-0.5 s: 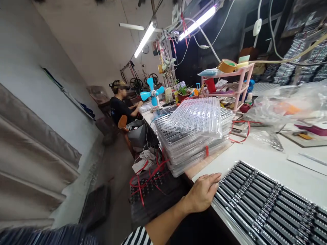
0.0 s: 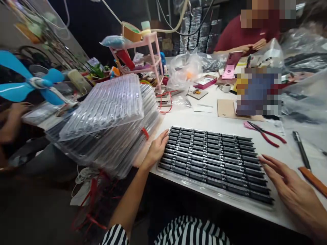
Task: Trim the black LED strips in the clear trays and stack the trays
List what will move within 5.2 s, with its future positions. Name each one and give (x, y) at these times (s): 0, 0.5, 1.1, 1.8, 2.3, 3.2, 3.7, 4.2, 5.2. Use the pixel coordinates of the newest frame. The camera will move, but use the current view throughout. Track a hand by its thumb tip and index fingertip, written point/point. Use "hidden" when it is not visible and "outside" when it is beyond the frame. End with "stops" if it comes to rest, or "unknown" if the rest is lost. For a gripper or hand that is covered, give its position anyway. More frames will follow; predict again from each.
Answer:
clear tray of black LED strips: (208, 161) (209, 157) (209, 153) (206, 156) (207, 156) (208, 158) (208, 158) (205, 157) (204, 157)
left hand: (168, 137)/(169, 130) (162, 133)/(164, 125) (162, 132)/(163, 125) (159, 155)/(159, 146) (170, 171)/(163, 147) (169, 169)/(163, 149) (169, 170)/(162, 149) (172, 170)/(166, 148) (175, 171)/(168, 146)
right hand: (264, 168)/(260, 157) (282, 160)/(270, 150) (299, 164)/(280, 150) (277, 189)/(271, 177) (278, 179)/(276, 169) (278, 181)/(274, 173) (274, 181)/(273, 171) unknown

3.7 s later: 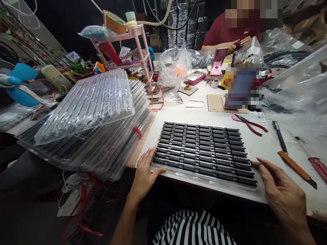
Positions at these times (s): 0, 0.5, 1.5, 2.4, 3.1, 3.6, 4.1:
left hand: (164, 167)/(156, 147) (167, 167)/(160, 145) (171, 167)/(162, 143) (165, 160)/(158, 141) (159, 155)/(153, 141) (157, 151)/(155, 140) (154, 149)/(153, 141)

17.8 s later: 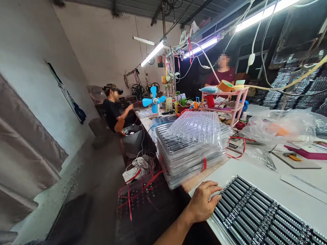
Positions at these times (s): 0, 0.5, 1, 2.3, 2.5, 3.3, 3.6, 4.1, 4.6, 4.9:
clear tray of black LED strips: (266, 221) (266, 221) outside outside outside outside outside outside outside outside
left hand: (221, 198)/(225, 189) (218, 193)/(225, 189) (222, 192)/(227, 187) (243, 173)/(241, 169) (238, 169)/(236, 163) (239, 172)/(240, 170) (242, 178)/(241, 172) (221, 193)/(216, 176) outside/(245, 204) outside/(266, 217)

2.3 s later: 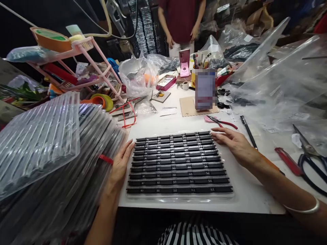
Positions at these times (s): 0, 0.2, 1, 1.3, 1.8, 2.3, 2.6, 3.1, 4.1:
clear tray of black LED strips: (178, 164) (172, 163) (173, 169) (177, 168) (178, 171) (179, 166) (178, 164) (176, 163) (181, 161)
left hand: (132, 147)/(134, 140) (126, 148)/(128, 139) (129, 148)/(134, 142) (134, 150)/(136, 143) (123, 187)/(116, 172) (158, 196)/(143, 171) (172, 195)/(155, 166) (197, 198)/(188, 166) (148, 193)/(130, 169)
right hand: (215, 133)/(211, 129) (214, 133)/(212, 129) (212, 139)/(211, 132) (212, 141)/(210, 130) (215, 139)/(212, 131) (216, 138)/(211, 131) (216, 137)/(210, 130) stops

